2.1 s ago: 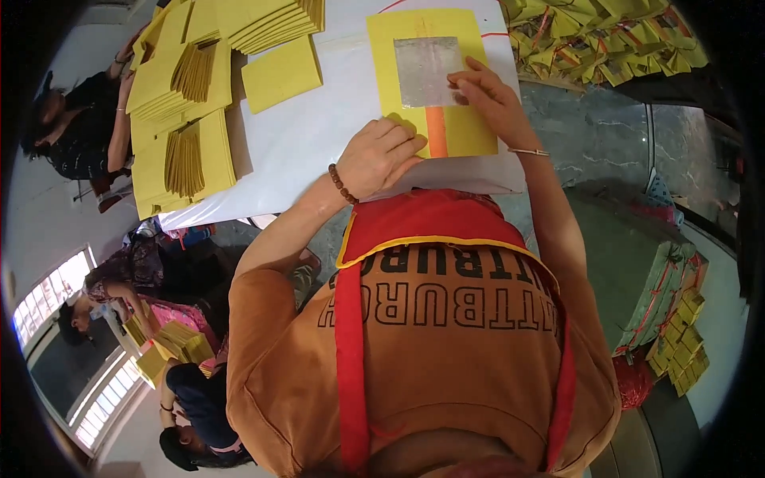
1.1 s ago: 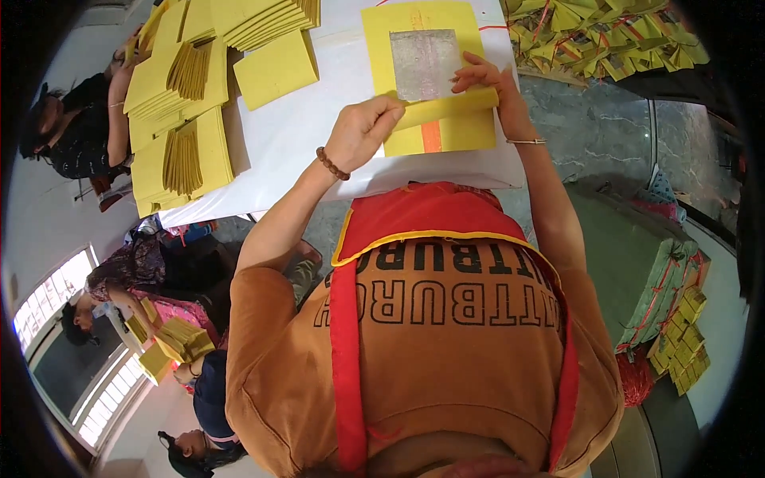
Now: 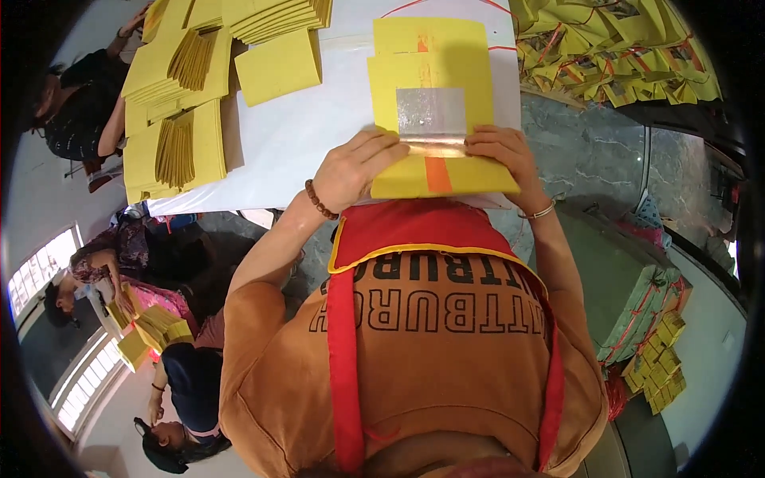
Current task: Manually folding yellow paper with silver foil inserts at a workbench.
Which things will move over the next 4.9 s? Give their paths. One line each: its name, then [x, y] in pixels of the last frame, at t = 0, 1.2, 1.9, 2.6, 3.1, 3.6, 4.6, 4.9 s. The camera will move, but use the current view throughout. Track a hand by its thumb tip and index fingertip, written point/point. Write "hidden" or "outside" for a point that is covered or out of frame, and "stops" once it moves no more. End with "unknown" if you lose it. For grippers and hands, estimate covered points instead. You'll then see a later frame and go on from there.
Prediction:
yellow paper with silver foil: [435, 127] [428, 92] [428, 91] [422, 87] [418, 87] [416, 86] [281, 68] [283, 68]
left hand: [387, 164]/[408, 148] [389, 99]/[394, 108] [380, 86]/[370, 83] [441, 123]/[449, 89] [425, 116]/[416, 68] [437, 138]/[439, 84] [284, 88]/[293, 62] [305, 90]/[294, 63]
right hand: [475, 163]/[471, 145] [468, 113]/[472, 93] [467, 110]/[471, 91] [425, 110]/[432, 67] [411, 112]/[423, 67] [437, 99]/[449, 54] [474, 116]/[472, 97] [472, 117]/[469, 100]

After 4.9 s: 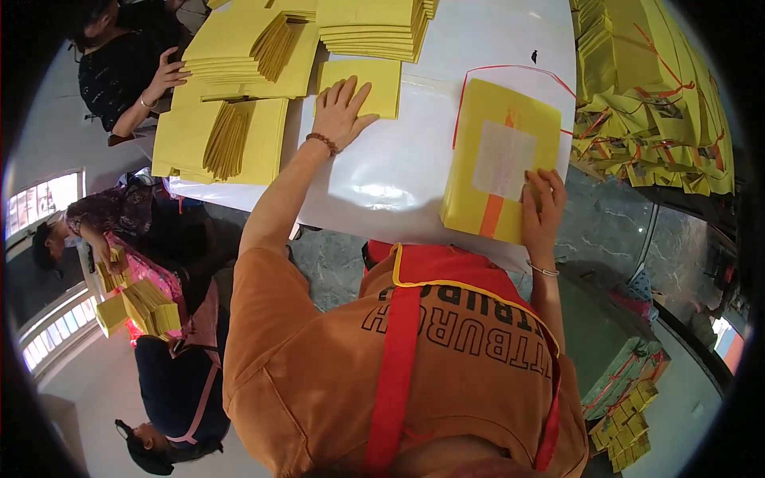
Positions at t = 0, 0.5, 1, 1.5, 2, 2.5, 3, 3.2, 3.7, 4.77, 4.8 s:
left hand: [372, 116]/[369, 85] [370, 117]/[364, 84] [423, 153]/[429, 122] [472, 219]/[476, 210] [470, 200]/[465, 198] [469, 197]/[465, 196] [468, 182]/[465, 185] [474, 192]/[478, 187] [457, 235]/[484, 211] [468, 181]/[485, 152] [468, 184]/[486, 153]
right hand: [527, 192]/[528, 176] [524, 196]/[530, 179] [511, 203]/[516, 190] [533, 199]/[518, 195] [554, 198]/[522, 194] [556, 197]/[521, 193] [517, 209]/[523, 184] [519, 207]/[522, 186] [517, 209]/[520, 196] [525, 204]/[531, 175] [524, 203]/[531, 174]

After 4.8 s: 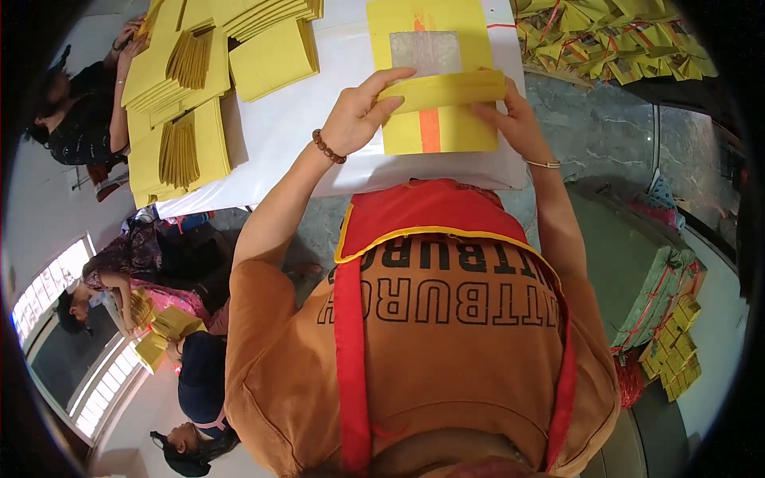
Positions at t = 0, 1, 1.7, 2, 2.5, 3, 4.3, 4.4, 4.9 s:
yellow paper with silver foil: [429, 61] [433, 74] [435, 112] [434, 82] stops
left hand: [397, 105]/[404, 67] [407, 108]/[403, 71] [402, 149]/[412, 125] [397, 112]/[394, 108] [395, 99]/[372, 73] [397, 100]/[370, 68] [395, 92]/[382, 76] [396, 92]/[383, 77] [447, 101]/[456, 73]
right hand: [475, 108]/[473, 76] [469, 111]/[468, 81] [474, 156]/[471, 137] [470, 106]/[474, 87] [473, 103]/[476, 89] [477, 99]/[481, 83] [460, 105]/[477, 89] stops

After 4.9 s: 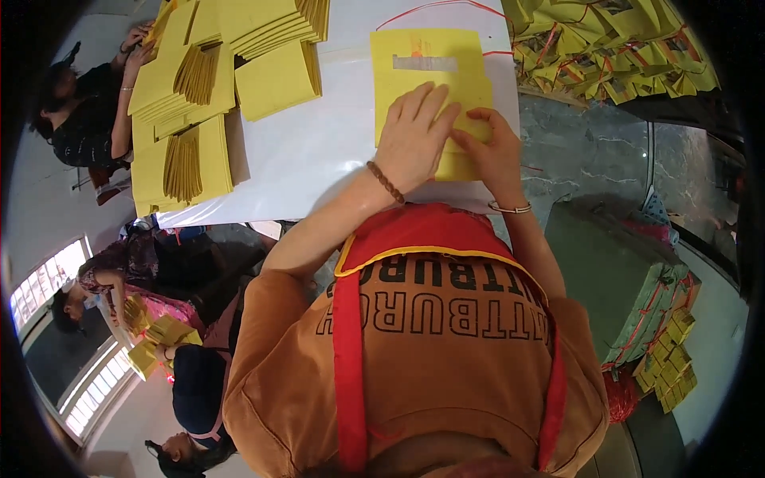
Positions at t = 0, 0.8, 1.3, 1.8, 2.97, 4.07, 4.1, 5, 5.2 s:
yellow paper with silver foil: [435, 111] [433, 114] [432, 112] [433, 109] [270, 76] [285, 80] [285, 80] [291, 77] [292, 77]
left hand: [442, 130]/[452, 103] [434, 135]/[440, 101] [428, 158]/[430, 97] [430, 157]/[425, 94] [265, 93]/[275, 66] [297, 104]/[298, 73] [298, 104]/[298, 73] [312, 96]/[305, 70] [315, 90]/[304, 66]
right hand: [455, 133]/[471, 117] [413, 164]/[422, 116] [422, 153]/[421, 111] [419, 122]/[433, 84] [459, 132]/[451, 120] [445, 135]/[437, 125] stops

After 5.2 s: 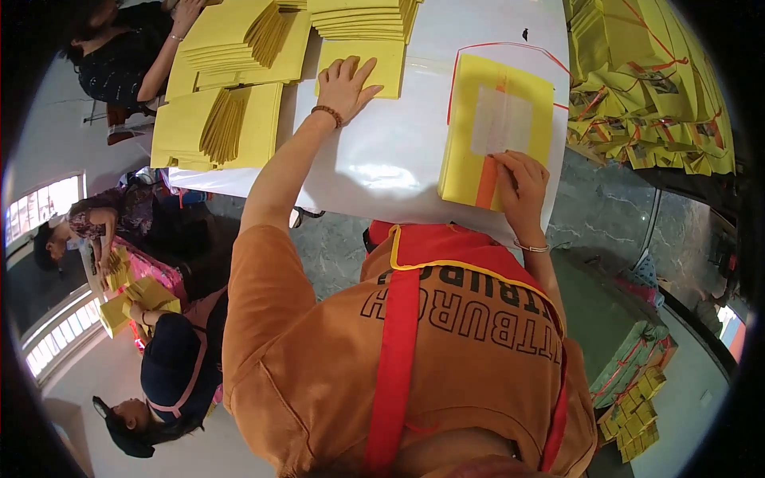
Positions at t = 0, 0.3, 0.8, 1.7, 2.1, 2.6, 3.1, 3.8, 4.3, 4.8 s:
yellow paper with silver foil: [500, 128] [500, 128] [500, 128] [501, 129] [500, 126] [501, 126] [500, 126] [501, 123] [498, 136] [497, 159]
left hand: [378, 88]/[373, 61] [375, 85]/[370, 60] [419, 104]/[426, 80] [470, 183]/[469, 178] [468, 179]/[467, 174] [466, 168]/[463, 170] [466, 167]/[463, 170] [460, 166]/[475, 139] [445, 148]/[473, 138] [451, 182]/[456, 172]
right hand: [501, 167]/[498, 158] [501, 166]/[499, 156] [513, 172]/[514, 159] [544, 154]/[517, 157] [548, 152]/[518, 156] [562, 163]/[518, 158] [567, 166]/[517, 158] [524, 164]/[518, 155] [529, 175]/[522, 159] [522, 204]/[528, 187]

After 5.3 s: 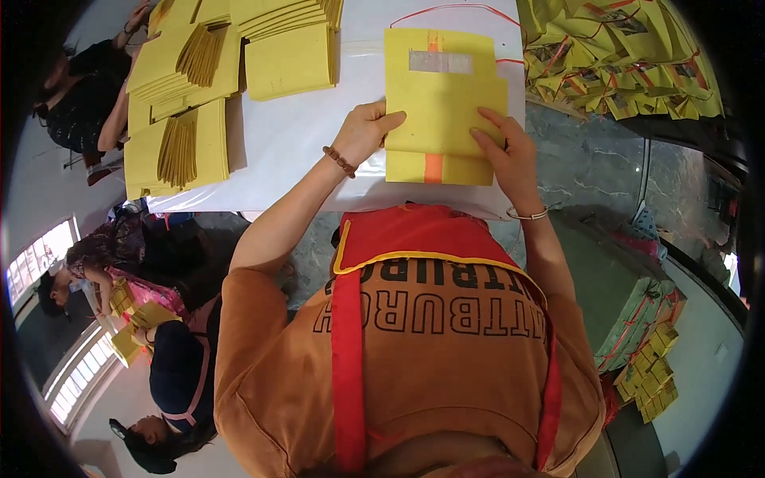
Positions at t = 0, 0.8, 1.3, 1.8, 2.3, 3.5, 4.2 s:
yellow paper with silver foil: [446, 115] [447, 114] [446, 116] [442, 114] [444, 113] [288, 61] [298, 64]
left hand: [401, 113]/[406, 124] [405, 110]/[395, 116] [459, 133]/[460, 94] [440, 125]/[449, 91] [442, 154]/[443, 95] [281, 76]/[295, 52] [318, 93]/[315, 64]
right hand: [477, 135]/[480, 113] [477, 128]/[479, 111] [476, 129]/[479, 111] [424, 146]/[436, 103] [426, 143]/[431, 100] [475, 123]/[473, 102] [452, 134]/[447, 119]

